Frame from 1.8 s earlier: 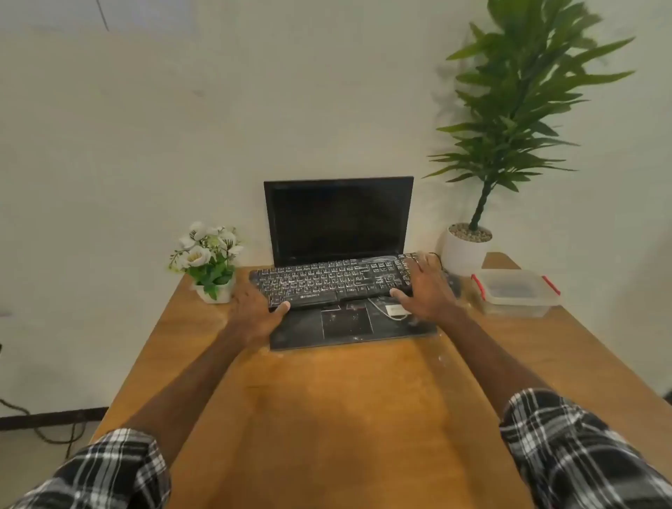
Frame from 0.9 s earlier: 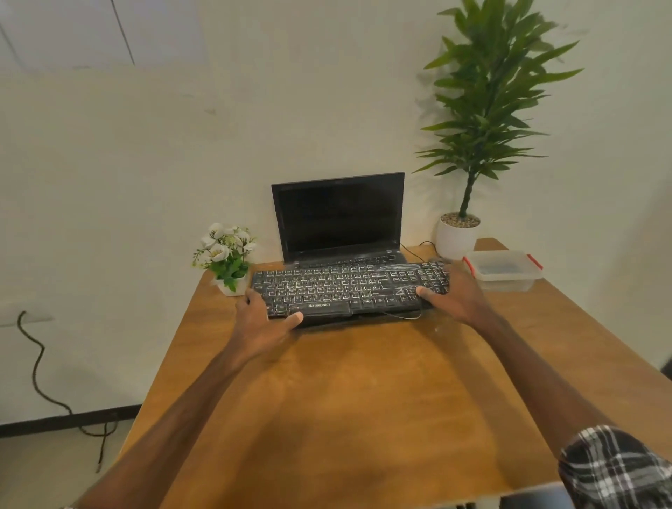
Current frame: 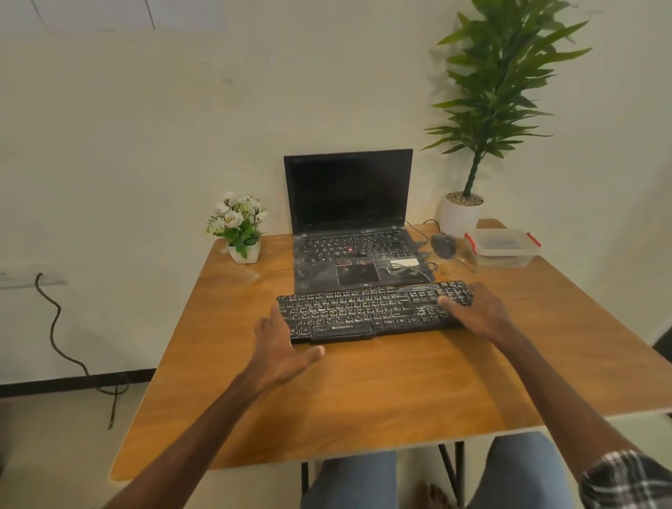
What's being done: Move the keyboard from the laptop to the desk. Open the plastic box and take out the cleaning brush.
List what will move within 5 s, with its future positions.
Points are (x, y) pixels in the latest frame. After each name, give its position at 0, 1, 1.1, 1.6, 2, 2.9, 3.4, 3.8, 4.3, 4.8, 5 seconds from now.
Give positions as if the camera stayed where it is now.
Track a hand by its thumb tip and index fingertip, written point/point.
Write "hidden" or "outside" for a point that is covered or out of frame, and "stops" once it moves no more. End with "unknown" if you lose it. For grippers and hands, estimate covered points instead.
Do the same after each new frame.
clear plastic box with red latches: (502, 250) (502, 250) (502, 250) (502, 250) (502, 250) (510, 263) (524, 284) stops
clear plastic lid: (503, 240) (503, 240) (503, 240) (503, 240) (503, 240) (512, 250) (531, 269) (535, 270) (540, 271) stops
left hand: (325, 348)/(277, 302) (341, 326)/(309, 290) (357, 321)/(332, 288) (415, 311)/(407, 286) (431, 302)/(428, 289) (497, 269)/(489, 258) (496, 285)/(497, 281) (480, 287)/(483, 288) stops
right hand: (442, 299)/(461, 292) (438, 306)/(456, 287) (442, 304)/(460, 282) (465, 301)/(471, 280) (477, 288)/(483, 273) (536, 253)/(533, 255) (551, 289)/(553, 279) (554, 291)/(556, 279) (568, 281)/(570, 287) stops

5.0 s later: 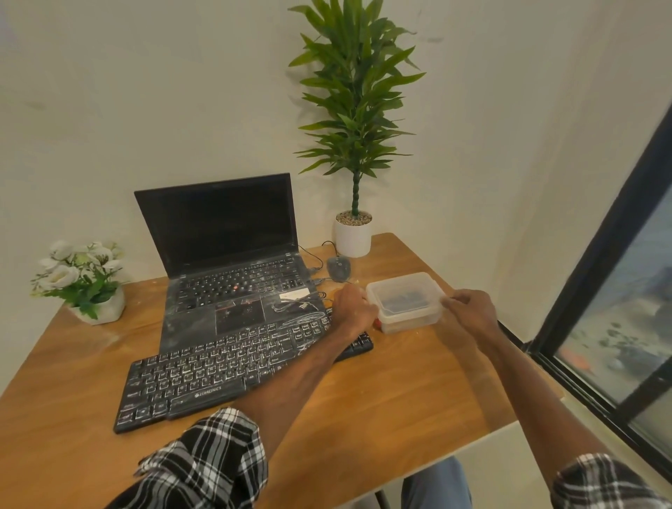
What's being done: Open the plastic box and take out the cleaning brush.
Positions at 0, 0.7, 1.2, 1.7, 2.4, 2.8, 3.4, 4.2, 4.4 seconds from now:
clear plastic lid: (406, 295) (433, 337) (424, 348) (433, 345) stops
black cleaning brush: hidden (406, 302) (406, 302) (401, 302) (393, 295) (391, 290) (376, 310) (350, 324) (340, 331)
left hand: (368, 314)/(369, 311) (388, 338)/(394, 334) (382, 340)/(394, 331) (373, 326)/(382, 298) (369, 335)/(377, 308) (369, 337)/(379, 309) (369, 325)/(370, 326) (318, 329)/(323, 332) (312, 318)/(315, 316)
right hand: (443, 298)/(445, 302) (476, 331)/(470, 320) (441, 354)/(442, 344) (416, 303)/(421, 291) (389, 301)/(396, 294) (388, 292)/(401, 276) (379, 304)/(372, 296) (353, 304)/(339, 311) (339, 311)/(327, 314)

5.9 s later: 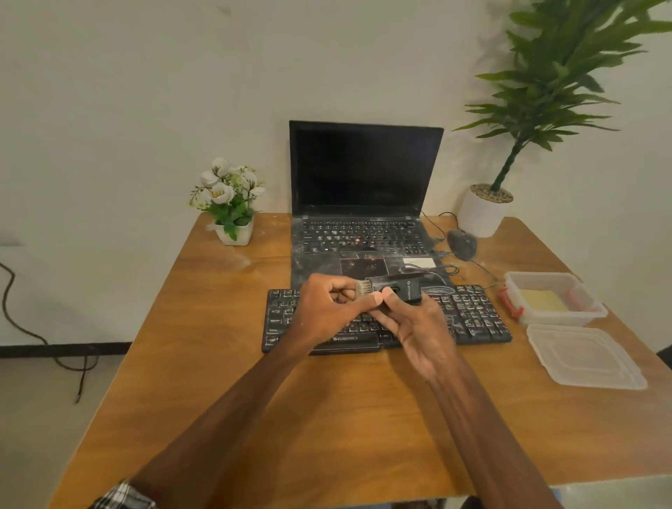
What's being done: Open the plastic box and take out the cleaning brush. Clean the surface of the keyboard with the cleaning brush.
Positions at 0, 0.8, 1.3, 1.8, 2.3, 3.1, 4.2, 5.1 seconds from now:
black external keyboard: (386, 319) (389, 313) (379, 312) (367, 314) (370, 315) (376, 318) (384, 321) (381, 323)
black cleaning brush: (392, 289) (305, 253) (306, 261) (289, 264) (279, 267) (277, 272) (311, 263) (339, 273)
left hand: (378, 295)/(368, 299) (290, 318)/(277, 266) (283, 368)/(261, 266) (281, 363)/(252, 259) (280, 362)/(253, 259) (278, 364)/(258, 262) (272, 362)/(280, 286) (270, 365)/(280, 289)
right hand: (385, 298)/(398, 286) (297, 261)/(314, 229) (299, 273)/(312, 241) (281, 279)/(291, 247) (271, 282)/(280, 247) (272, 287)/(272, 251) (309, 281)/(302, 246) (338, 288)/(327, 254)

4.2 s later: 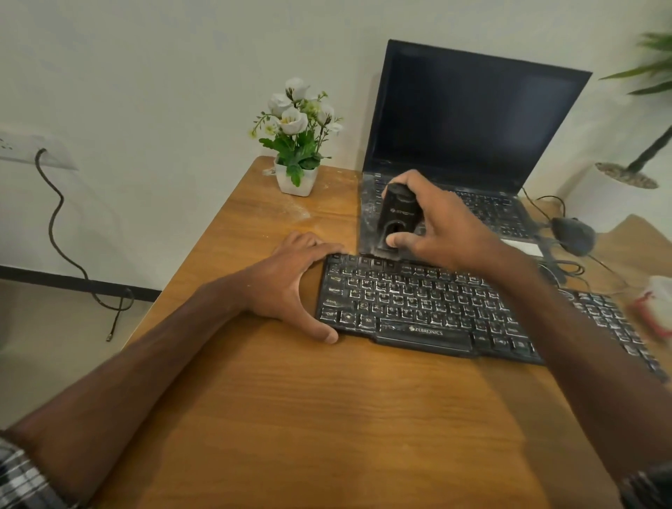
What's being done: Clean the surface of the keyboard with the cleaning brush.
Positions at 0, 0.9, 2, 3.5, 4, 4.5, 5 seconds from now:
black cleaning brush: (398, 219) (430, 240) (436, 241) (485, 248) (503, 255) (543, 242) (525, 253)
left hand: (333, 337)/(346, 247) (331, 340)/(347, 250) (331, 342)/(337, 224) (329, 343)/(348, 245) (332, 344)/(352, 253) (351, 313)/(348, 251) (500, 366)/(485, 260)
right hand: (390, 243)/(389, 195) (425, 259)/(418, 212) (431, 263)/(421, 217) (475, 266)/(481, 221) (496, 277)/(497, 230) (533, 262)/(543, 217) (514, 272)/(520, 227)

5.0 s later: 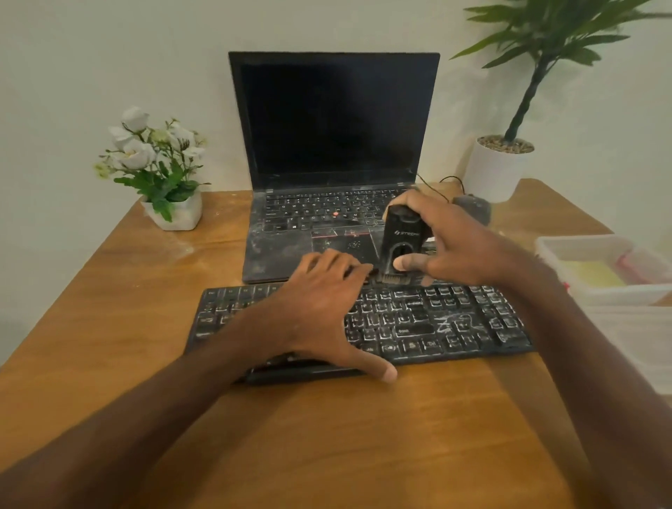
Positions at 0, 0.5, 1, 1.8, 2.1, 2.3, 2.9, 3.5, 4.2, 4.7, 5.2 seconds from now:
black cleaning brush: (402, 244) (458, 231) (470, 233) (470, 234) (430, 247) (465, 244) (492, 241) (495, 240) (512, 237) (506, 240) (515, 238)
right hand: (397, 265)/(391, 218) (448, 253)/(445, 207) (459, 257)/(458, 210) (458, 256)/(464, 207) (422, 268)/(420, 219) (455, 266)/(456, 214) (484, 262)/(489, 215) (484, 260)/(493, 213) (499, 256)/(512, 209) (494, 256)/(508, 206) (505, 254)/(526, 207)

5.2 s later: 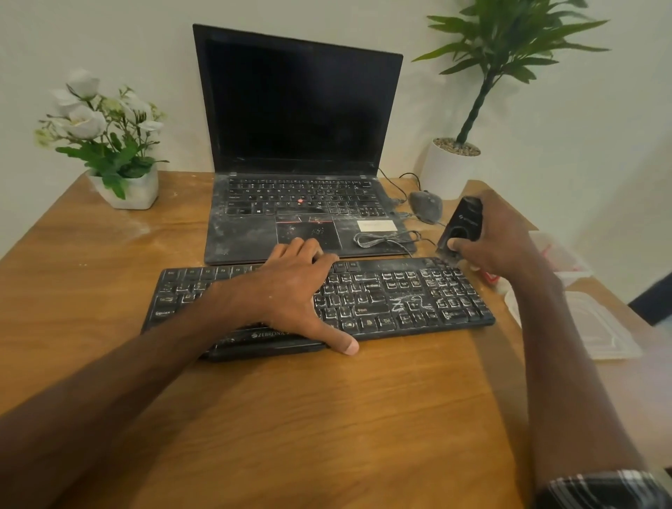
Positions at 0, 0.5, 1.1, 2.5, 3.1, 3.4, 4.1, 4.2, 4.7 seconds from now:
black cleaning brush: (461, 230) (449, 228) (447, 231) (472, 245) (458, 242) (446, 246) (440, 245) (456, 243) (462, 235)
right hand: (452, 244)/(471, 203) (440, 244)/(458, 201) (436, 248)/(455, 206) (459, 260)/(483, 222) (449, 255)/(472, 219) (435, 259)/(460, 222) (426, 262)/(449, 222) (443, 260)/(467, 217) (448, 249)/(476, 210)

